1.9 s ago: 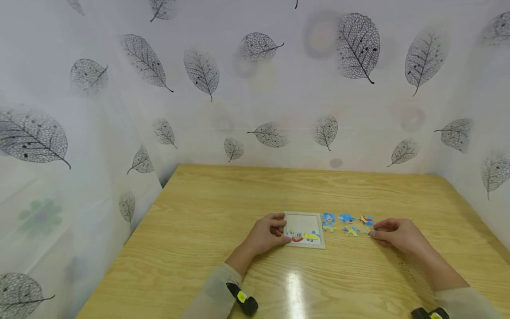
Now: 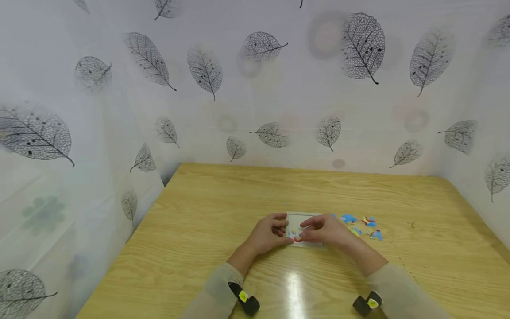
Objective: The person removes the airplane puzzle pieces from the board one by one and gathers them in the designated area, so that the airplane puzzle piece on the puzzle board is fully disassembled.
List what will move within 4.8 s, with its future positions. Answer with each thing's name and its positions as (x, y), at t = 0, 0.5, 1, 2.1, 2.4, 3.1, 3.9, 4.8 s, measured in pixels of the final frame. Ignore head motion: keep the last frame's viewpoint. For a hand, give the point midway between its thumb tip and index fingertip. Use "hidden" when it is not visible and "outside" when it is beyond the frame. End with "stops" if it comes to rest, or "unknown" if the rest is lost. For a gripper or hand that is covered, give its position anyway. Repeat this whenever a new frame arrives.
white puzzle piece with red patch: (293, 238) (293, 238) (296, 236) (334, 238) (334, 242) stops
right hand: (301, 231) (294, 235) (299, 231) (334, 237) (335, 242) (334, 242) (308, 229) (308, 237)

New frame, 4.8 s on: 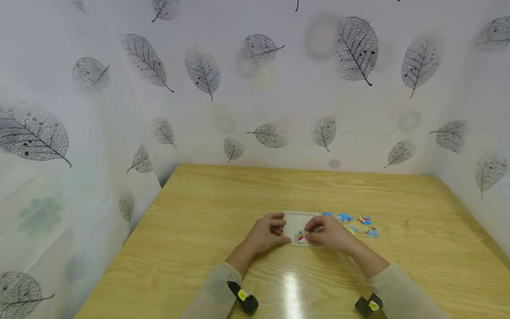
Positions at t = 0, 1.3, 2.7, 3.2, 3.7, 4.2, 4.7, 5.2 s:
red, yellow and white puzzle piece: (301, 237) (341, 239) hidden hidden hidden hidden hidden (352, 242)
white puzzle piece with yellow and blue: (314, 236) (314, 236) (314, 236) (314, 236) (313, 237) (318, 235) (339, 235) (364, 241)
right hand: (305, 236) (343, 237) (344, 238) (321, 238) (312, 239) (318, 232) (341, 234) (365, 241)

